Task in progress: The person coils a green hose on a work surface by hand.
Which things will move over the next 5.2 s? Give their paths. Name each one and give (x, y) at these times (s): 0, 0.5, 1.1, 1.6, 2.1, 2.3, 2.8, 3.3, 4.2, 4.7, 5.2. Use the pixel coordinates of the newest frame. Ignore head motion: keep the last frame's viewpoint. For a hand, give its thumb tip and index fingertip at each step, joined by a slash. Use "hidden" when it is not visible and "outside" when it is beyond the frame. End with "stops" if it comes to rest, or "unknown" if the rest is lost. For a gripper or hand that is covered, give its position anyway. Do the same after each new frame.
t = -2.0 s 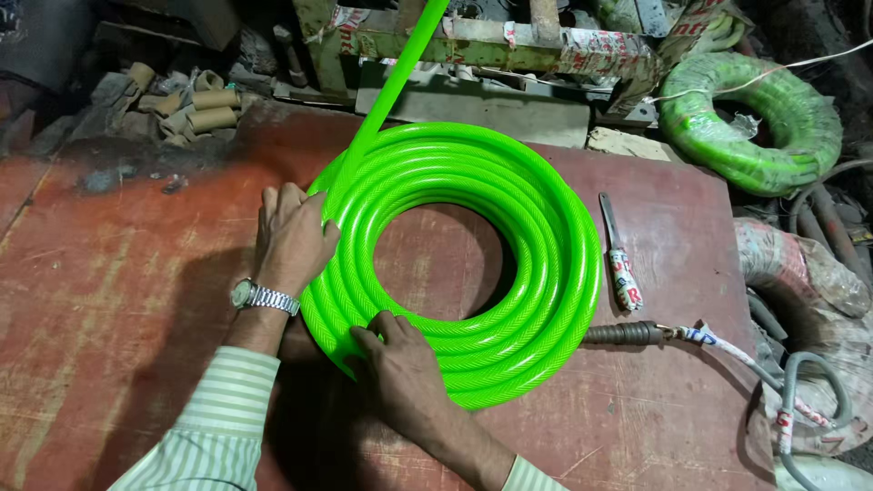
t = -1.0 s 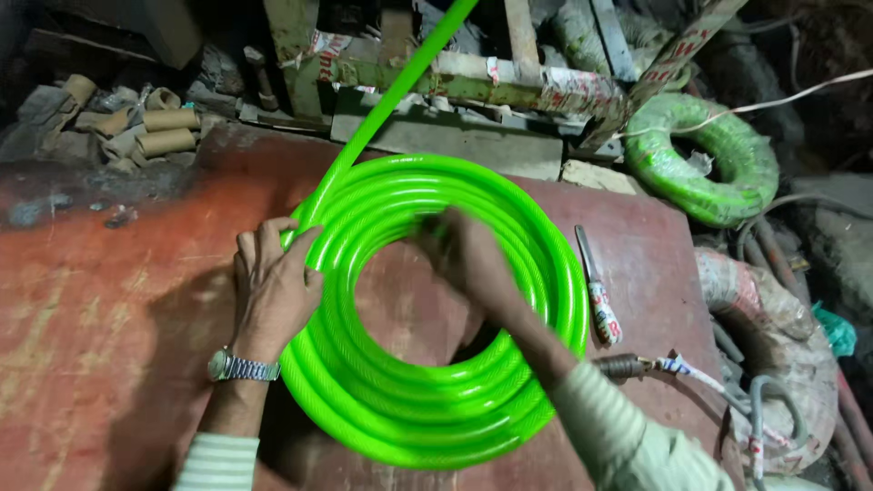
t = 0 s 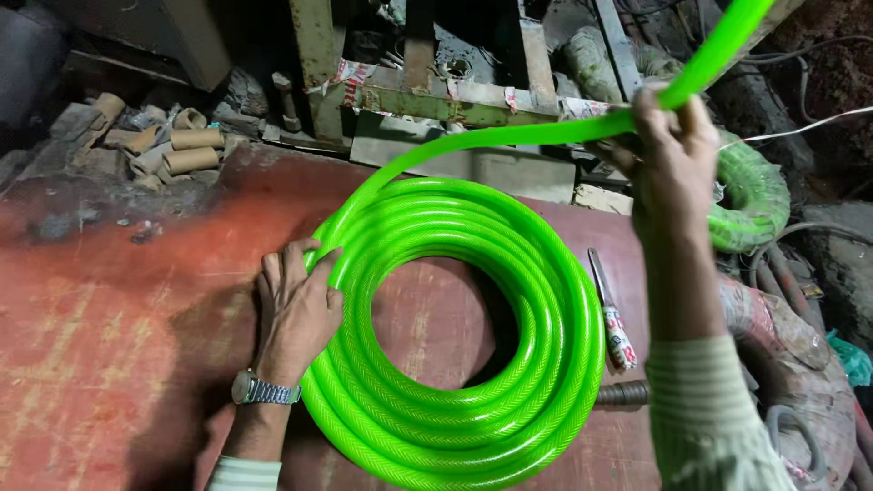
bright green coiled hose: (443, 232) (448, 233) (446, 233) (447, 232) (447, 233) (446, 232) (445, 233) (451, 235) (485, 244) stops
left hand: (327, 294)/(338, 253) (327, 295)/(341, 256) (321, 296)/(339, 258) (321, 296)/(339, 255) (321, 295)/(340, 257) (321, 297)/(341, 256) (325, 297)/(337, 256) (363, 297)/(374, 263) (621, 66)/(565, 32) (522, 136)/(505, 128) (503, 205)/(493, 173)
right hand: (644, 94)/(640, 100) (664, 170)/(666, 167) (626, 210)/(632, 204) (585, 228)/(590, 224) (592, 238)/(597, 236) (582, 247)/(588, 246) (547, 260)/(564, 248) (546, 277)/(557, 256) (561, 292)/(549, 270) (569, 313)/(564, 276) (552, 305)/(550, 297)

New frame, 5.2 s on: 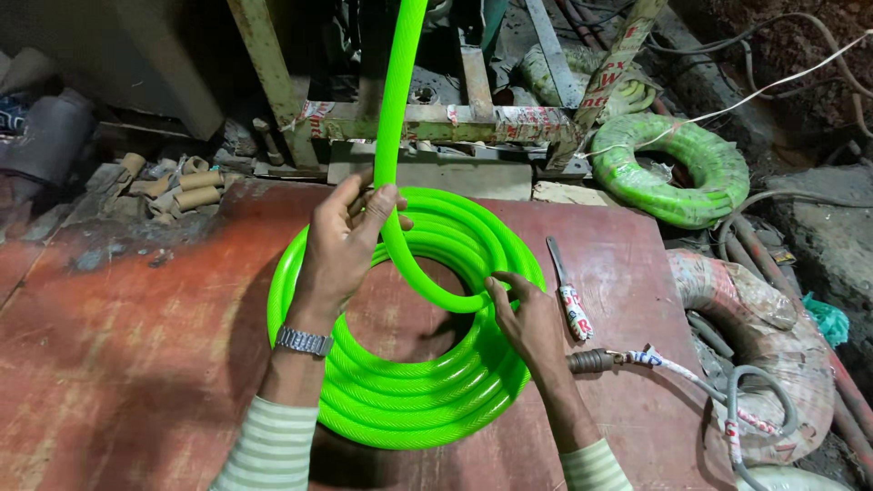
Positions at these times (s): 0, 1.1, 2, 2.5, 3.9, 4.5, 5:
left hand: (391, 190)/(392, 170) (378, 279)/(382, 258) (368, 307)/(372, 289) (367, 312)/(368, 298) (321, 243)/(303, 214) (321, 278)/(314, 252) (322, 292)/(316, 271)
right hand: (488, 281)/(493, 277) (495, 289)/(517, 275) (497, 302)/(516, 283) (501, 299)/(519, 281) (439, 398)/(423, 378) (444, 408)/(433, 400) (383, 404)/(382, 378)

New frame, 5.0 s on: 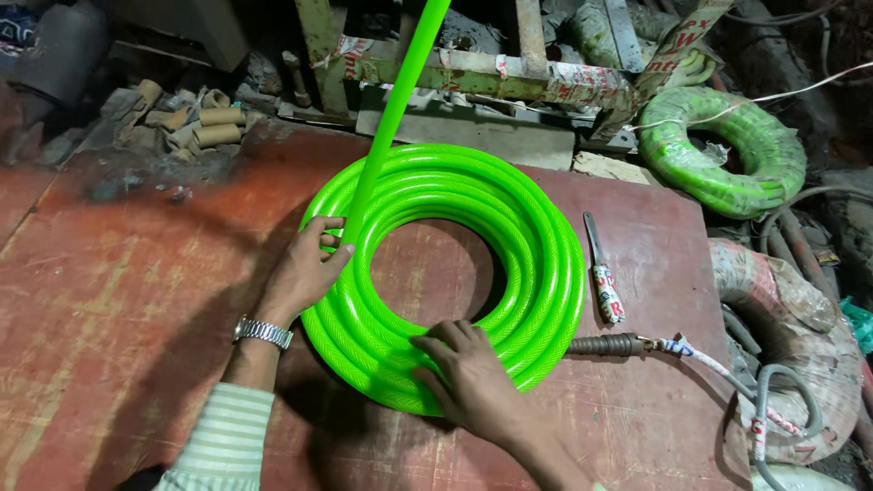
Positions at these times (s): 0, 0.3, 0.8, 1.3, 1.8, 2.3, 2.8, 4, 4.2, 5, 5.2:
left hand: (349, 248)/(342, 226) (345, 251)/(335, 230) (345, 198)/(341, 163) (351, 207)/(354, 174) (351, 212)/(352, 178) (349, 215)/(369, 184) (347, 215)/(370, 189) (353, 219)/(368, 203) (351, 218)/(367, 202) (348, 216)/(366, 200) (333, 198)/(355, 182)
right hand: (412, 370)/(410, 343) (358, 349)/(367, 320) (360, 345)/(364, 322) (357, 347)/(360, 322) (365, 333)/(378, 313) outside outside (616, 156)/(627, 144) (608, 170)/(622, 156) (553, 210)/(569, 204) (547, 218)/(564, 210)

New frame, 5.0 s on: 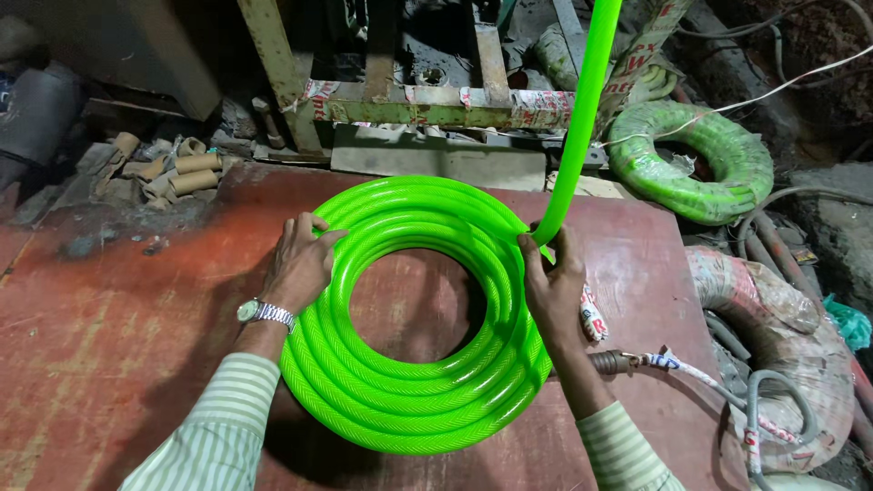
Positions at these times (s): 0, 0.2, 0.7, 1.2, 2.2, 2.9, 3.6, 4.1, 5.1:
bright green coiled hose: (417, 224) (418, 224) (419, 223) (420, 223) (435, 228) (436, 228) (430, 227) stops
left hand: (327, 253)/(344, 236) (310, 237)/(331, 219) (325, 275)/(335, 252) (320, 279)/(330, 253) (517, 50)/(513, 22) (404, 121)/(402, 85) (375, 178)/(370, 143) (352, 205)/(348, 160) (328, 259)/(331, 223)
right hand: (524, 236)/(540, 228) (519, 244)/(536, 234) (510, 260)/(530, 251) (505, 275)/(528, 265) (517, 299)/(509, 280) (454, 315)/(470, 263) (446, 337)/(442, 301) (447, 349)/(441, 315) (452, 379)/(425, 344)

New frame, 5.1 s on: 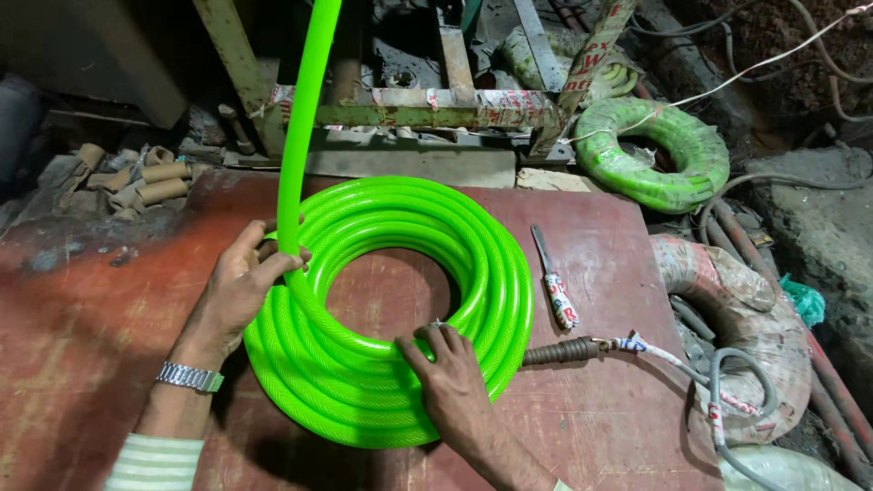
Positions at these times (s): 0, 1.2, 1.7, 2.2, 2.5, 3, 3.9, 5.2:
bright green coiled hose: (393, 224) (389, 226) (389, 226) (383, 228) stops
left hand: (297, 260)/(299, 225) (305, 274)/(297, 262) (312, 291)/(299, 284) (307, 291)/(275, 234) (310, 269)/(293, 233) (312, 275)/(302, 238) (310, 287)/(323, 243) (311, 281)/(325, 248)
right hand: (427, 372)/(399, 340) (459, 384)/(426, 360) (456, 386)/(432, 366) (346, 384)/(344, 360) (337, 387)/(343, 362) (341, 385)/(340, 361) outside (520, 163)/(531, 153)

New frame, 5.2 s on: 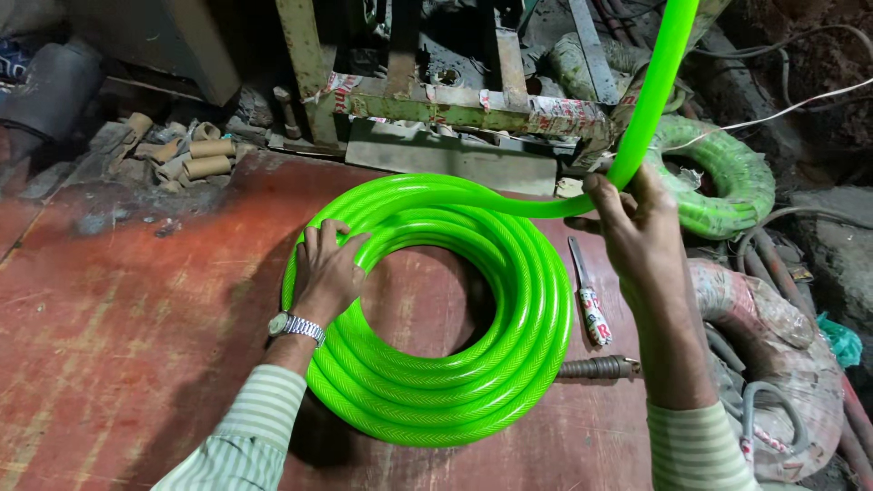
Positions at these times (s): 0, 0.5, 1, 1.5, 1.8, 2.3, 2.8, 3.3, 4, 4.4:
bright green coiled hose: (427, 222) (429, 223) (429, 223) (431, 222) (432, 221) (434, 222) (444, 229) (447, 225) (439, 224) (439, 224)
left hand: (351, 269)/(366, 238) (352, 269)/(366, 239) (351, 269)/(367, 241) (351, 269)/(366, 240) (347, 267)/(365, 240) (356, 208)/(370, 179) (520, 116)/(510, 73) (447, 146)/(438, 121) (397, 199)/(393, 177) (396, 221)/(393, 199)
right hand: (588, 172)/(598, 163) (568, 212)/(580, 208) (541, 237)/(550, 237) (534, 259)/(546, 257) (518, 272)/(532, 267) (506, 284)/(524, 276) (496, 300)/(501, 276) (479, 315)/(491, 278) (477, 328)/(454, 297) (498, 344)/(461, 309)

